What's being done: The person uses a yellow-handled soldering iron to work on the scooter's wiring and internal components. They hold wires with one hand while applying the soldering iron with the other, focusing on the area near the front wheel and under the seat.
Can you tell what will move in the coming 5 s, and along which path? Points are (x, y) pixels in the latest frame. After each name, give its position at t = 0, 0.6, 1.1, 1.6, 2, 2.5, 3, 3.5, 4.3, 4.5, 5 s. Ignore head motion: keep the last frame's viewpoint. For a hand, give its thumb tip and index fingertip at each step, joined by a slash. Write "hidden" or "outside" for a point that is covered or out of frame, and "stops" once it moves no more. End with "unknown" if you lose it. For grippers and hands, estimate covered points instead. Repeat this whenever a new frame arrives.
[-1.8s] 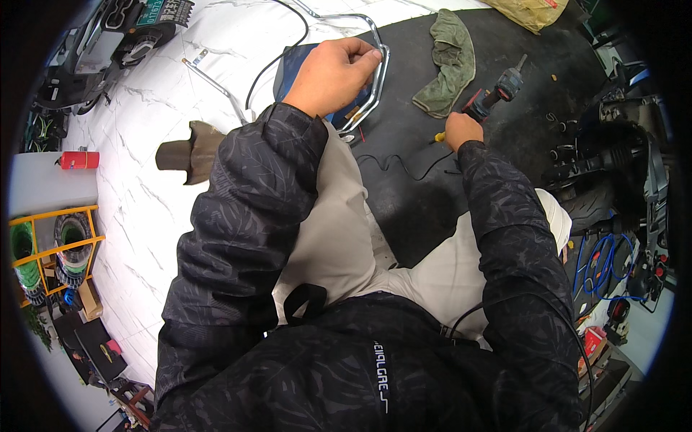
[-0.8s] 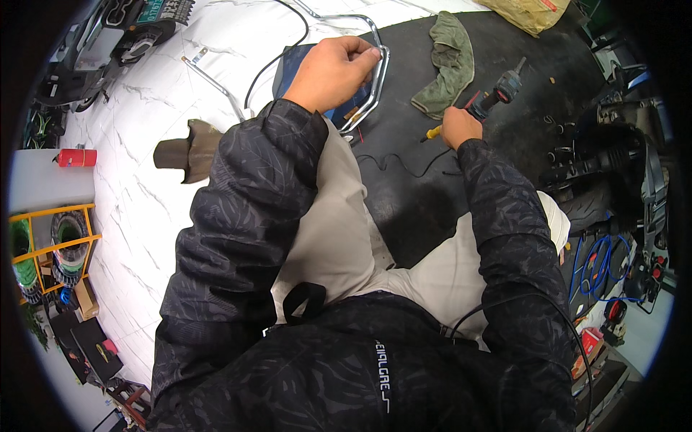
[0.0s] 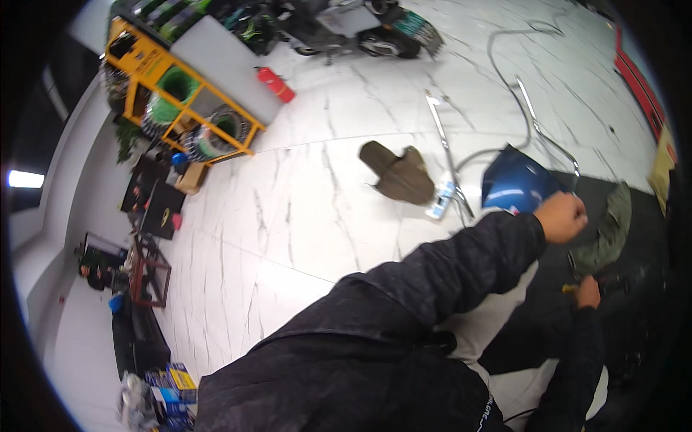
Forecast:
left hand: (583, 221)/(579, 220) (581, 227)/(578, 225) (580, 220)/(575, 219) (572, 222)/(567, 219) (570, 246)/(564, 242) (585, 250)/(579, 246) (587, 250)/(581, 243) (584, 251)/(578, 247) stops
right hand: (576, 287)/(582, 284) (573, 282)/(580, 276) (563, 259)/(573, 253) (553, 252)/(564, 243) (557, 283)/(572, 271) (567, 294)/(572, 291) stops

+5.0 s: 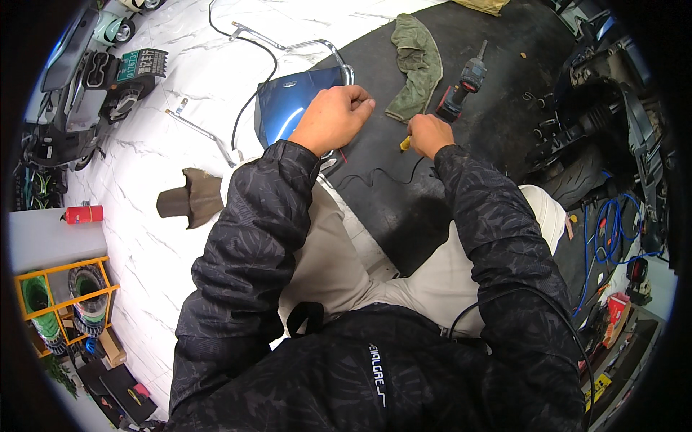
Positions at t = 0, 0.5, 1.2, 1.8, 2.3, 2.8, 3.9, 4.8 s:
yellow-handled soldering iron: (407, 143) (408, 142) (407, 143) (408, 145) (408, 145) (410, 145) (409, 144) (405, 127)
left hand: (372, 105)/(366, 106) (372, 106)/(366, 107) (375, 107)/(365, 106) (374, 110)/(366, 109) (374, 111)/(366, 110) (374, 112)/(366, 111) (382, 116)/(372, 111) (154, 136)/(329, 10)

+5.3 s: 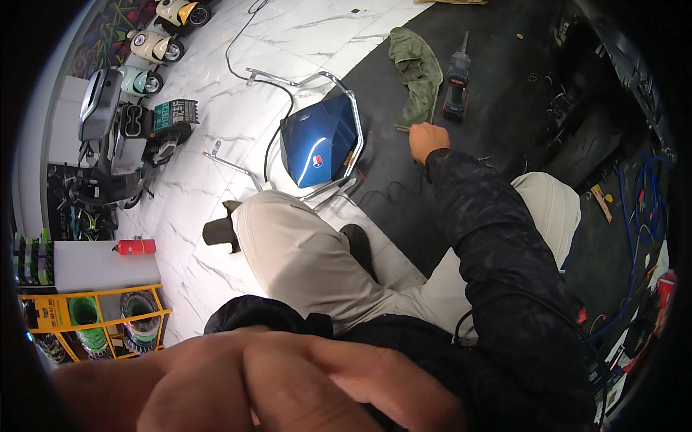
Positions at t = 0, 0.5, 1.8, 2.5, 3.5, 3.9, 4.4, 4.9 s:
yellow-handled soldering iron: (405, 129) (407, 151) (450, 50) (449, 45) (460, 60) (464, 61) (469, 56) (507, 94)
right hand: (418, 145)/(418, 140) (413, 144)/(415, 138) (464, 119)/(477, 106) (473, 112)/(486, 100) (447, 135)/(463, 159) (442, 136)/(459, 161) (465, 132)/(467, 87) (486, 140)/(492, 95)

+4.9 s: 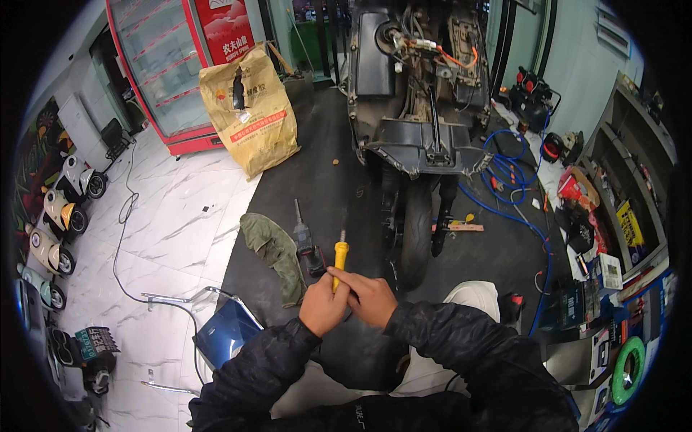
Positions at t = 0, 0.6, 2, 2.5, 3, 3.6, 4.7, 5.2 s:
yellow-handled soldering iron: (341, 255) (374, 257) (437, 219) (455, 226) (488, 201) (488, 231) (464, 199) (431, 226)
white and blue power strip: hidden hidden hidden (240, 410) (257, 404) (267, 398) hidden hidden
left hand: (345, 281)/(338, 284) (371, 279)/(362, 282) (223, 362)/(222, 365) (259, 392)/(260, 396) (298, 373)/(299, 384) (267, 363)/(261, 368) (422, 383)/(422, 379) (389, 326)/(382, 326)
right hand: (345, 294)/(331, 267) (371, 297)/(363, 272) (474, 231)/(468, 216) (503, 222)/(489, 213) (538, 193)/(521, 178) (543, 209)/(522, 204) (516, 205)/(488, 203) (493, 227)/(459, 228)

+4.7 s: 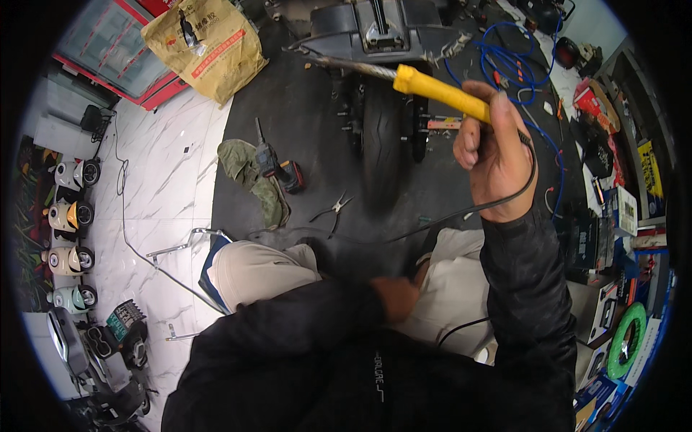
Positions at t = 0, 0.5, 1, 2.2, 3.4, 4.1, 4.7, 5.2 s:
yellow-handled soldering iron: (413, 81) (359, 124) (365, 109) (472, 76) (421, 87) (431, 114) (448, 99) (461, 88)
left hand: (402, 309)/(403, 304) (378, 235)/(371, 234) (396, 260)/(390, 259) (378, 271)/(379, 246) (343, 259)/(345, 230) (340, 265)/(342, 236) (373, 241)/(370, 225) (352, 267)/(350, 234)
right hand: (500, 92)/(456, 88) (451, 122)/(408, 123) (433, 109)/(408, 111) (524, 92)/(518, 100) (433, 125)/(442, 109) (443, 164)/(446, 138) unknown

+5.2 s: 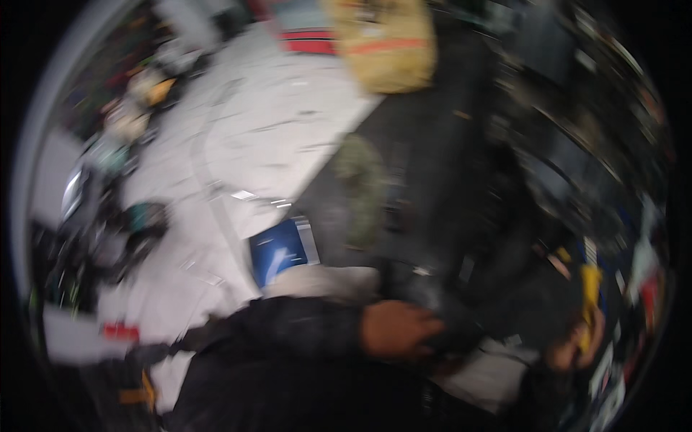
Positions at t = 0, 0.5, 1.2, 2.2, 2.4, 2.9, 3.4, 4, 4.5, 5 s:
yellow-handled soldering iron: (590, 283) (578, 266) (587, 260) (592, 260) (589, 265) (589, 264) (588, 265) (585, 269) (596, 254) (613, 233)
left hand: (421, 356)/(436, 329) (430, 346)/(445, 321) (428, 348)/(444, 321) (428, 347)/(446, 321) (426, 347)/(444, 320) (427, 348)/(444, 321) (426, 347)/(443, 321) (427, 347)/(442, 320) (430, 348)/(446, 321) (439, 347)/(456, 321)
right hand: (580, 329)/(595, 307) (592, 303)/(589, 284) (601, 298)/(598, 278) (605, 297)/(601, 280) (606, 298)/(601, 279) (604, 298)/(599, 281) (606, 297)/(599, 280) (607, 297)/(599, 282) (621, 279)/(612, 268) (646, 233)/(633, 241)

